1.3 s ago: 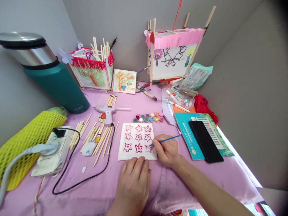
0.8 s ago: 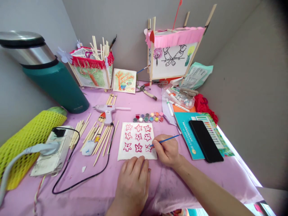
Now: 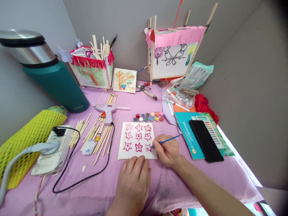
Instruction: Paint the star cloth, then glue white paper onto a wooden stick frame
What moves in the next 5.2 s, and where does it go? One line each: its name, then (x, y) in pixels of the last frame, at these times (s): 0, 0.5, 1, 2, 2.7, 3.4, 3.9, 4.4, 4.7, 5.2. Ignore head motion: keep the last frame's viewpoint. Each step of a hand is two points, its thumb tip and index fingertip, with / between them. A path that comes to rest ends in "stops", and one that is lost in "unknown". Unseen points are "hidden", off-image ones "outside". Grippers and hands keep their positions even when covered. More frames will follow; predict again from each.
thin blue paintbrush: (164, 142) (164, 143) (164, 143) (159, 115) (157, 114) (170, 143) (169, 143) stops
right hand: (155, 143)/(154, 149) (155, 144)/(153, 150) (155, 145)/(153, 151) (150, 116)/(146, 116) (148, 116)/(145, 118) (160, 143)/(156, 147) (159, 144)/(155, 146) (159, 144)/(155, 148) stops

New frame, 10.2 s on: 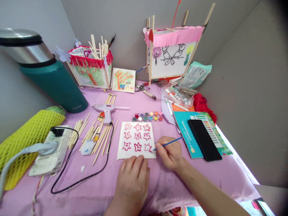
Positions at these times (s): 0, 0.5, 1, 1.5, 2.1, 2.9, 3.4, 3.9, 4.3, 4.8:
right hand: (158, 146)/(156, 151) (161, 145)/(157, 149) (158, 145)/(156, 151) (159, 144)/(156, 150) (158, 144)/(156, 150) (158, 144)/(156, 150) (159, 144)/(156, 150) (160, 143)/(156, 149) (161, 140)/(159, 146) (159, 140)/(157, 145)

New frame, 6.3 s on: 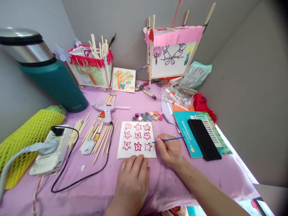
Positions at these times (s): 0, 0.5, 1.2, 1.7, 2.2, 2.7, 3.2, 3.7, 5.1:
right hand: (158, 140)/(155, 144) (156, 141)/(154, 146) (155, 141)/(152, 144) (156, 143)/(153, 146) (155, 145)/(152, 149) (156, 145)/(154, 150) (157, 143)/(155, 148) stops

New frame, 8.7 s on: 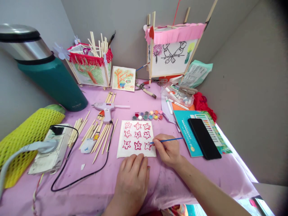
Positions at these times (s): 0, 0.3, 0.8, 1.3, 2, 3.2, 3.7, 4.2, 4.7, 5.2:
thin blue paintbrush: (165, 140) (165, 140) (165, 140) (165, 140) (165, 141) (166, 140) (166, 140) (166, 141) (172, 141) (167, 142)
right hand: (155, 141)/(153, 144) (155, 141)/(152, 144) (155, 141)/(152, 144) (155, 142)/(153, 146) (155, 144)/(152, 149) (158, 142)/(158, 150) (159, 142)/(157, 148) (158, 142)/(157, 146) (162, 140)/(160, 145) (158, 142)/(157, 146)

